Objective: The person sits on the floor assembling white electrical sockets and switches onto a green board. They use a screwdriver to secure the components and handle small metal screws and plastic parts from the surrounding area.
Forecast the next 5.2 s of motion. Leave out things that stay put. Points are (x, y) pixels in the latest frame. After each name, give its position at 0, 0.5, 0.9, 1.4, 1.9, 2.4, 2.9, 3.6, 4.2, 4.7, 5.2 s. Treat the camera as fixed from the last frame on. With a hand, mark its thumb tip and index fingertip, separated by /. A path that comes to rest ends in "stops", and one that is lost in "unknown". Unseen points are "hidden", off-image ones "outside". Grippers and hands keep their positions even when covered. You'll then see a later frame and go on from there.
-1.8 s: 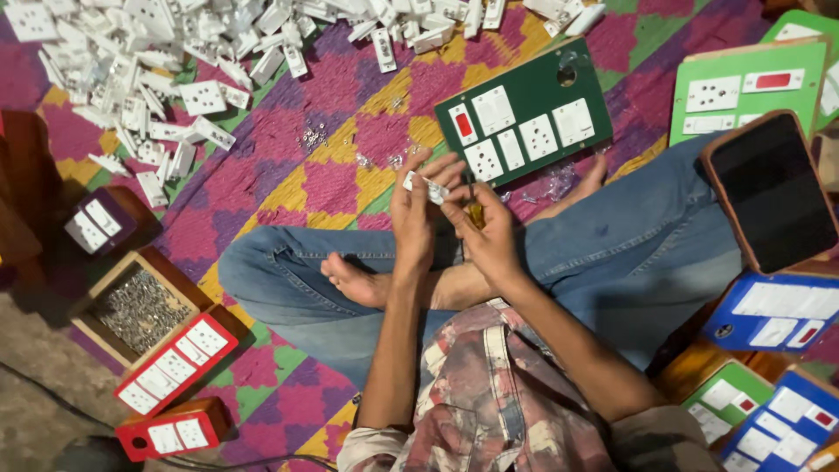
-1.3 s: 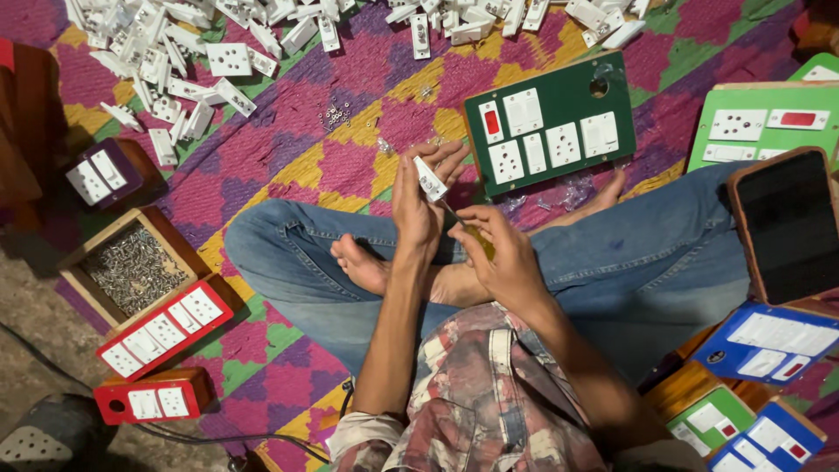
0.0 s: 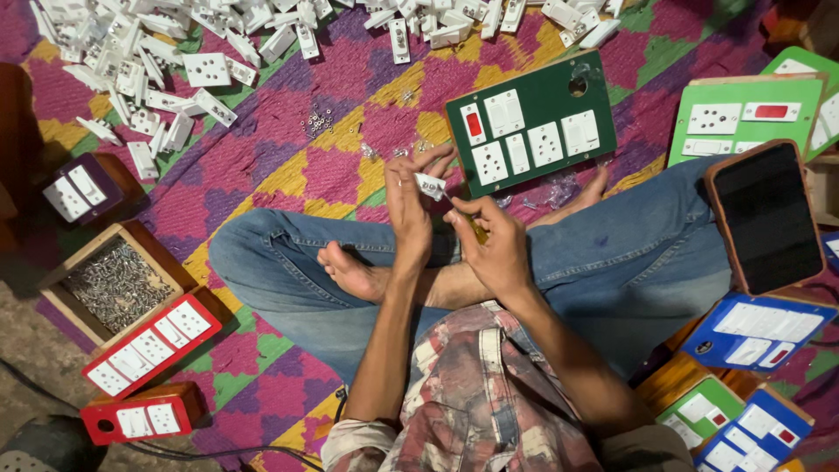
yellow-handled screwdriver: (472, 224) (476, 226) (473, 231) (470, 231) (466, 232) (468, 228) (474, 227) (472, 222) (456, 237) (562, 192) (623, 184)
small white switch: (430, 186) (428, 195) (428, 197) (431, 200) (428, 199) (434, 204) (438, 208) (439, 204) (417, 197) (420, 178) (440, 187)
left hand: (400, 169)/(416, 167) (400, 170)/(419, 171) (398, 168)/(420, 176) (402, 171)/(424, 183) (407, 169)/(434, 184) (418, 171)/(440, 187) (421, 175)/(431, 189) (422, 169)/(455, 177) (392, 170)/(413, 176) (397, 168)/(423, 162) (451, 186)/(441, 167)
right hand: (455, 217)/(456, 204) (455, 219)/(461, 209) (456, 223)/(461, 213) (458, 221)/(460, 213) (452, 220)/(454, 213) (448, 214)/(455, 211) (454, 220)/(463, 222) (446, 217)/(450, 197) (454, 232)/(451, 227) (540, 177)/(552, 179) (585, 163)/(593, 145)

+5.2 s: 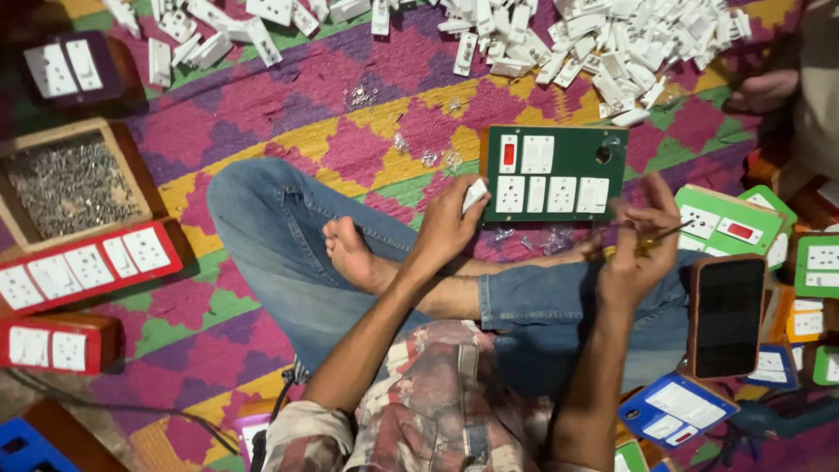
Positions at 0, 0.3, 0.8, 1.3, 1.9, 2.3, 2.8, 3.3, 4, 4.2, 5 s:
yellow-handled screwdriver: (649, 241) (548, 238) (530, 222) (508, 211) (502, 202) (501, 199) (524, 213) (513, 220) (505, 213) stops
small white switch: (475, 195) (466, 170) hidden hidden hidden hidden hidden hidden hidden hidden hidden
small white switch: hidden hidden hidden hidden hidden hidden (469, 165) (475, 177) (484, 191) (485, 195) (487, 200)
left hand: (485, 197)/(482, 176) (481, 173)/(473, 159) (471, 125)/(468, 113) (485, 113)/(480, 89) outside outside (456, 143)/(470, 165) (463, 153)/(459, 188) (481, 168)/(475, 193) (484, 174)/(475, 198) (491, 179)/(478, 202)
right hand: (619, 213)/(633, 199) (540, 224)/(528, 219) (518, 217)/(508, 210) (508, 215)/(496, 202) (495, 207)/(482, 199) (493, 194)/(484, 188) (514, 211)/(510, 185) (511, 213)/(510, 190) (507, 225)/(505, 206) (507, 231)/(508, 211) (507, 228)/(509, 214)

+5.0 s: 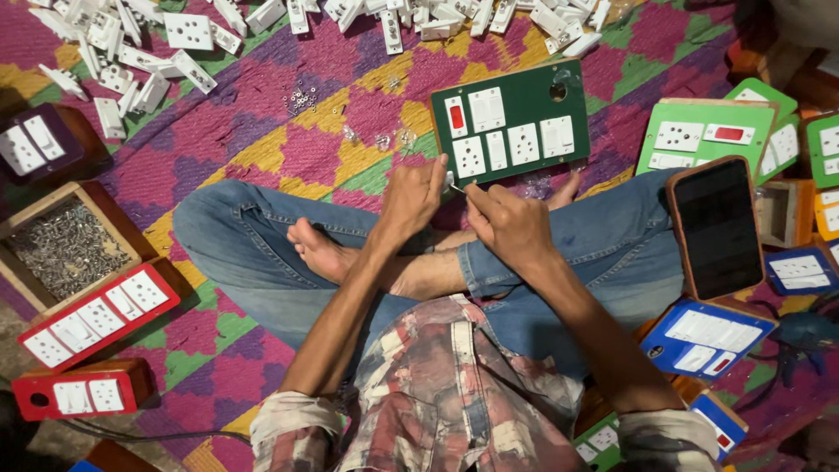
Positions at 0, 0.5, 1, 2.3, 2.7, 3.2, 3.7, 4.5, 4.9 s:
yellow-handled screwdriver: (467, 194) (473, 200) (484, 203) (479, 216) (484, 199) (476, 199) (490, 202) (464, 206) (473, 182)
small white switch: (448, 178) (450, 178) (449, 177) (448, 207) (450, 183) (458, 189) (431, 175) (440, 175) (406, 185)
left hand: (445, 157)/(442, 183) (447, 159)/(440, 183) (443, 155)/(438, 180) (451, 182)/(454, 205) (437, 162)/(461, 185) (452, 173)/(467, 193) (417, 151)/(442, 180) (429, 158)/(446, 177) (395, 163)/(416, 189)
right hand: (470, 203)/(468, 188) (470, 201)/(468, 193) (470, 196)/(466, 185) (484, 197)/(479, 222) (463, 192)/(461, 176) (464, 190)/(467, 180) (469, 189)/(469, 190) (450, 200)/(448, 193) (440, 171)/(444, 173)

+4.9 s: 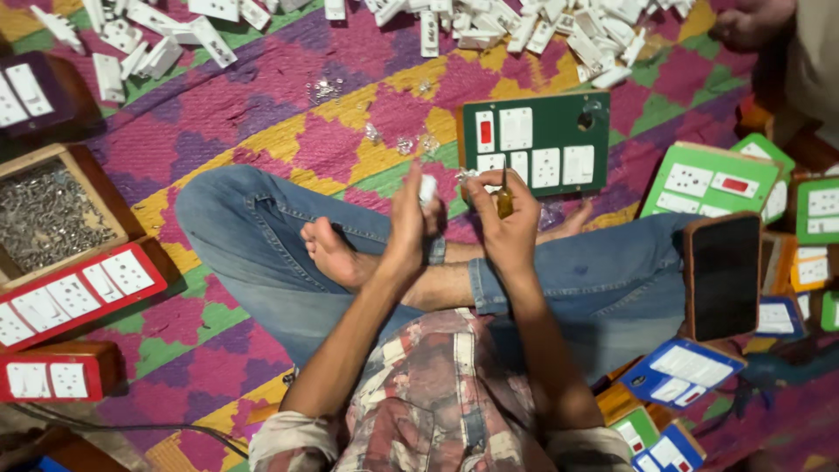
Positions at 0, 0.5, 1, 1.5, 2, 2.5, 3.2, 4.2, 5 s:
yellow-handled screwdriver: (503, 198) (561, 180) (511, 203) (492, 202) (478, 213) (505, 212) (510, 207) (478, 216) (452, 241)
small white switch: (427, 190) (441, 195) (460, 193) (445, 193) (462, 208) (457, 225) (435, 191) (448, 209) (440, 209)
left hand: (419, 167)/(437, 195) (431, 173)/(451, 202) (449, 180)/(462, 191) (457, 183)/(450, 193) (459, 180)/(464, 201) (468, 193)/(470, 224) (447, 176)/(442, 204) (437, 173)/(463, 199) (431, 170)/(441, 207)
right hand: (471, 183)/(474, 185) (513, 162)/(542, 171) (477, 193)/(493, 193) (467, 192)/(464, 197) (484, 201)/(477, 196) (477, 208)/(479, 217) (483, 201)/(481, 213) (466, 210)/(460, 178) (464, 239)/(453, 221)

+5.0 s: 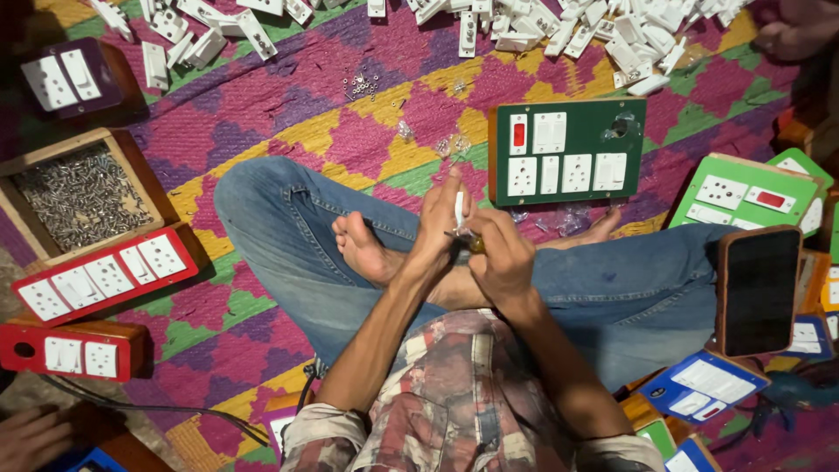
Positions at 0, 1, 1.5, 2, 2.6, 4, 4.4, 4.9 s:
yellow-handled screwdriver: (472, 241) (509, 246) (510, 241) (507, 234) (505, 237) (571, 215) (602, 195) (630, 202)
small white switch: (460, 210) (475, 236) (467, 237) (472, 236) (473, 236) (447, 201) stops
left hand: (453, 170)/(461, 208) (486, 195)/(479, 225) (486, 196)/(481, 230) (477, 181)/(471, 216) (482, 186)/(479, 208) (434, 155)/(447, 193) stops
right hand: (484, 240)/(474, 221) (494, 235)/(489, 238) (483, 238)/(481, 240) (477, 247)/(480, 224) (478, 244)/(486, 230) (575, 217)/(566, 187) (591, 185)/(589, 176) (625, 172)/(639, 145)

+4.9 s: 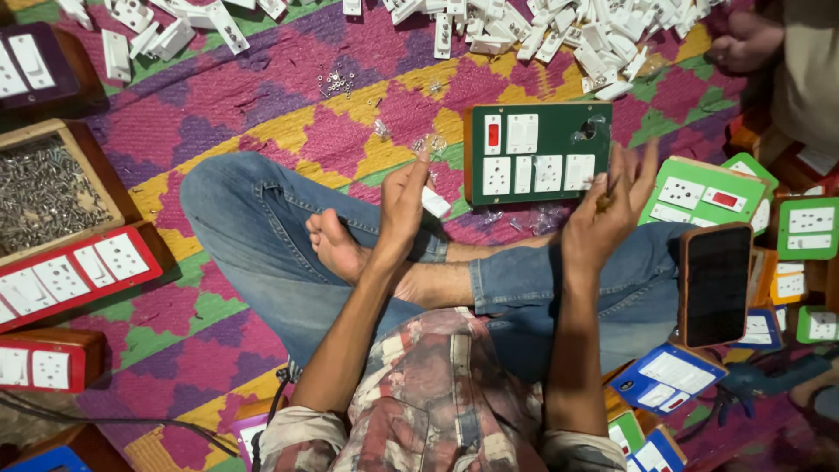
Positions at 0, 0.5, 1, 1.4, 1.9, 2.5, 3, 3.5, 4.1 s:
yellow-handled screwdriver: (607, 198) (488, 221) (479, 242) (641, 216) (641, 161) (677, 145) (679, 145) (655, 147) (585, 166)
small white switch: (434, 202) (443, 211) (417, 184) (414, 183) (413, 184) (415, 187) (414, 184) (417, 177) (427, 110)
left hand: (422, 156)/(428, 191) (445, 166)/(437, 191) (397, 141)/(412, 172) (394, 139)/(410, 175) (396, 142)/(409, 176) (399, 143)/(411, 173) (399, 143)/(409, 170) (401, 141)/(407, 166) (399, 79)/(418, 97)
right hand: (602, 170)/(615, 144) (455, 218)/(449, 194) (470, 238)/(465, 229) (626, 194)/(646, 177) (628, 159)/(660, 114) (646, 140)/(690, 100) (657, 134)/(722, 93) (650, 126)/(677, 108) (565, 153)/(558, 143)

